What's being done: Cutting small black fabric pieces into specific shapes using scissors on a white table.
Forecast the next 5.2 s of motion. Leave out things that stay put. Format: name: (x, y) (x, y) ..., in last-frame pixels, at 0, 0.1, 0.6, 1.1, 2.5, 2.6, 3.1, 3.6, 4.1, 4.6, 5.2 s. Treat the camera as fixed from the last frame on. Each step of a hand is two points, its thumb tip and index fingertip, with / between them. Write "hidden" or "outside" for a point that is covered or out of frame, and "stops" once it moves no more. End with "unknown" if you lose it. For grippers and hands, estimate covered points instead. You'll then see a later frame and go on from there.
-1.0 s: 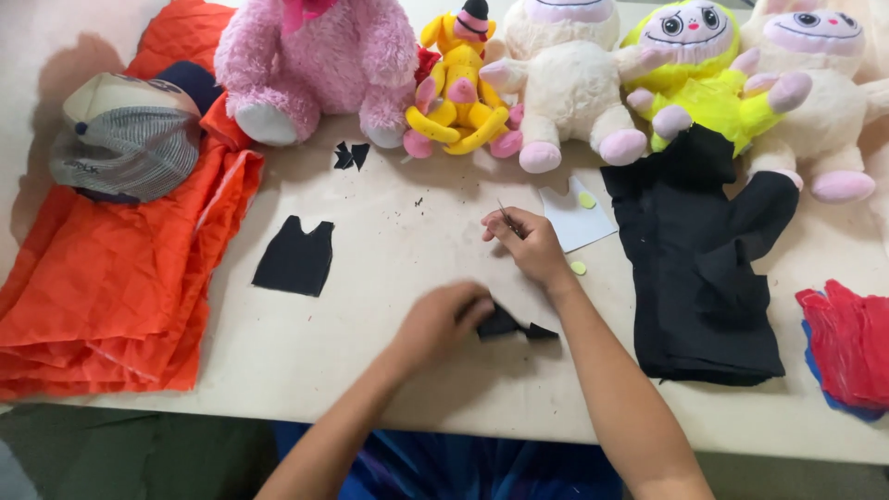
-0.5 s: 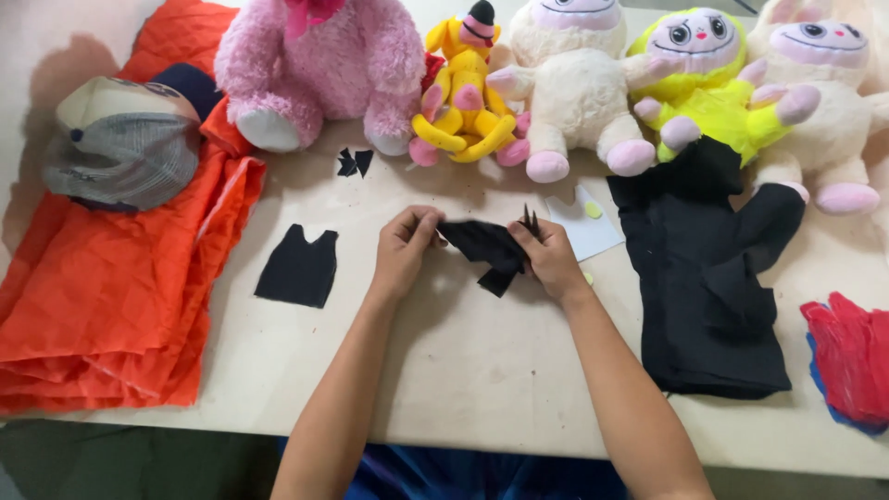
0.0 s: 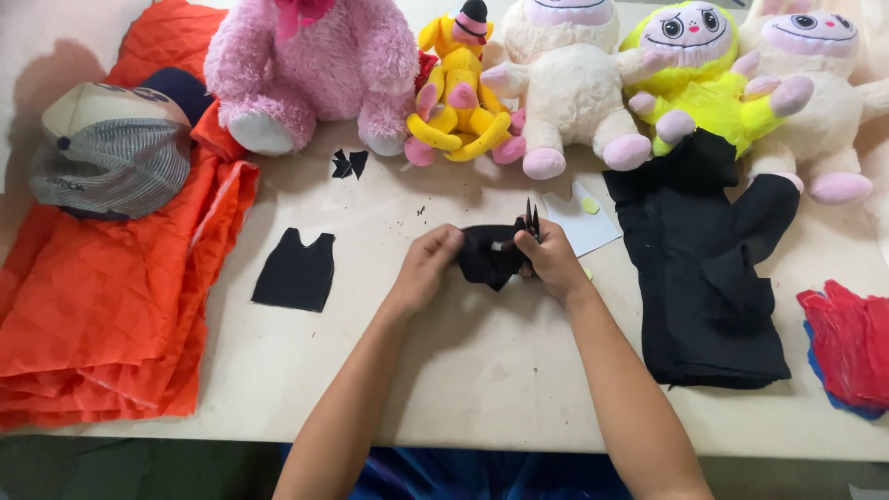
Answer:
black fabric piece with long strip: (486, 256) (474, 244) (469, 237) (458, 304) (481, 242) (480, 248) (463, 263) (462, 249) (464, 266) (477, 254) (524, 345)
small red and green thread snips: (532, 226) (533, 229) (535, 240) (515, 241) (540, 233) (539, 233) (539, 224) (523, 226) (542, 224) (521, 241) (584, 305)
left hand: (458, 236)/(465, 254) (441, 225)/(464, 237) (436, 227)/(453, 234) (462, 273)/(471, 280) (446, 243)/(432, 204) (456, 247)/(428, 202) (437, 225)/(407, 187) (476, 258)/(419, 215) (484, 264)/(489, 254) (466, 216)/(448, 199) (520, 308)/(523, 288)
right hand: (508, 227)/(516, 251) (498, 231)/(511, 248) (503, 221)/(507, 248) (484, 273)/(472, 232) (515, 219)/(508, 208) (511, 224)/(503, 212) (517, 221)/(527, 205) (521, 231)/(520, 196) (528, 213)/(532, 199) (492, 253)/(484, 227) (555, 319)/(557, 322)

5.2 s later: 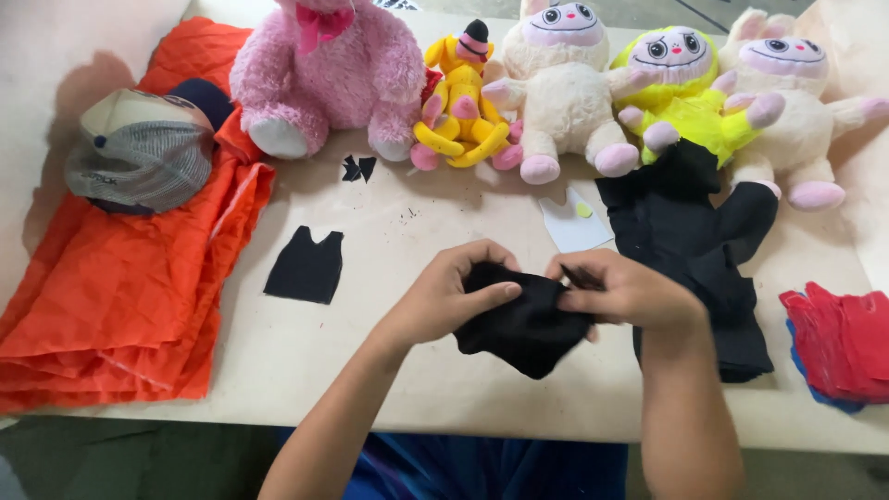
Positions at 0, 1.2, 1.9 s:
black fabric piece with long strip: (521, 322) (465, 283) (482, 315)
small red and green thread snips: (574, 279) (491, 203) (508, 201)
left hand: (518, 290)/(520, 273) (481, 312)/(482, 262) (451, 327)/(453, 318)
right hand: (550, 302)/(551, 304) (489, 220)/(497, 187) (500, 292)/(493, 301)

